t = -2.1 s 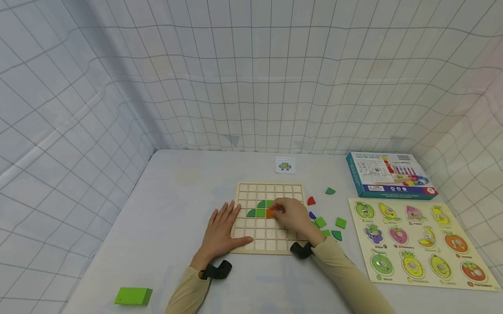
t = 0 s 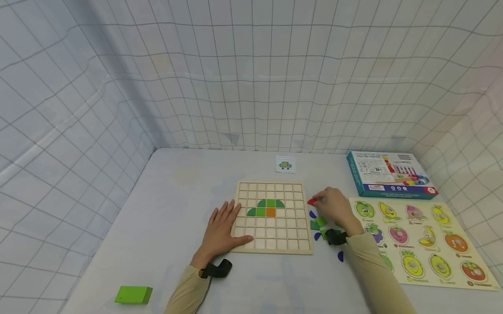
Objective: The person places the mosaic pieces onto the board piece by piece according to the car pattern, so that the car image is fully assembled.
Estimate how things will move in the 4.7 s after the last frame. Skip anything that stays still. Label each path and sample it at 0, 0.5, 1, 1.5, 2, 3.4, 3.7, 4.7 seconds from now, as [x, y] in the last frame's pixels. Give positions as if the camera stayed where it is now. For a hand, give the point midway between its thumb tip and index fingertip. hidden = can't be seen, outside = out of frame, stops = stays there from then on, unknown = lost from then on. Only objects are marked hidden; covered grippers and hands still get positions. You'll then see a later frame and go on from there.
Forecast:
red quarter-circle tile: [312, 201] [313, 203] [317, 204] [314, 200] [288, 209] [280, 212] stops
right hand: [306, 202] [307, 204] [311, 206] [303, 202] [280, 209] [272, 212] [273, 213] [312, 209]

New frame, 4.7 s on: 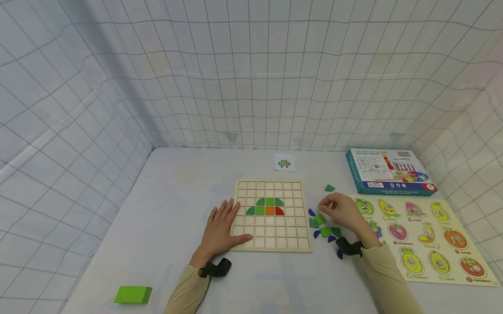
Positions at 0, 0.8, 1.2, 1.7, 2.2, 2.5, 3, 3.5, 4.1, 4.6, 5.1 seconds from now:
dark green quarter-circle tile: [314, 223] [313, 222] [314, 220] [314, 218] [316, 219] [315, 221] [310, 214] [292, 212] stops
right hand: [311, 208] [305, 223] [306, 221] [304, 220] [306, 222] [305, 223] [299, 217] [284, 212] stops

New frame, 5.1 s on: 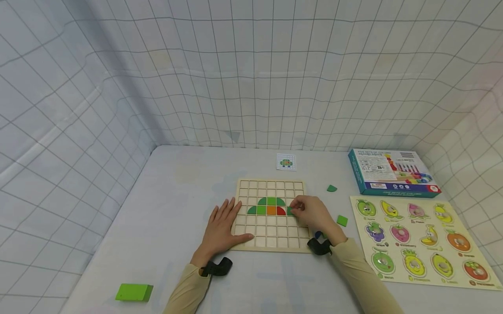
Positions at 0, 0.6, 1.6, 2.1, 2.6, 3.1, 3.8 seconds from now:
dark green quarter-circle tile: [332, 188] [332, 188] [332, 188] [332, 188] [330, 193] [328, 198] [327, 200]
right hand: [282, 210] [283, 211] [304, 203] [322, 189] [321, 193] [320, 199] [319, 200]

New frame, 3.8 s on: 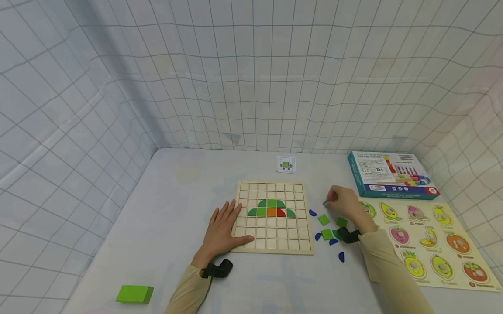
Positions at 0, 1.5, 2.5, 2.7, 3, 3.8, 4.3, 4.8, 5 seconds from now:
dark green quarter-circle tile: [326, 201] [261, 220] [251, 220] stops
right hand: [319, 202] [252, 222] [243, 219] [243, 219] [243, 220] [249, 221] [283, 216] [307, 214] [312, 216]

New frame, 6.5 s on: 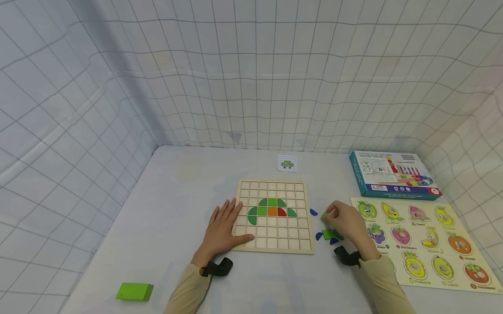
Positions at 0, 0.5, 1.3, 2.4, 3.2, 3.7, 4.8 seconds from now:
light green square tile: [325, 216] [310, 217] [269, 221] [261, 220] stops
right hand: [317, 215] [300, 213] [262, 219] [255, 219] [255, 220] [260, 221] [315, 233]

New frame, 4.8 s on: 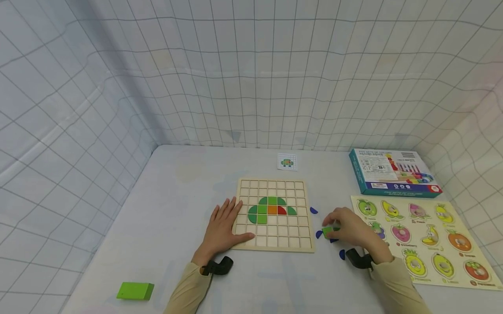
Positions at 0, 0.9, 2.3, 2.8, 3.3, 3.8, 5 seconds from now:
light green square tile: [328, 230] [328, 227] [296, 217] [277, 217] [273, 219] stops
right hand: [315, 231] [316, 229] [285, 220] [269, 220] [264, 219] [265, 219] [277, 217]

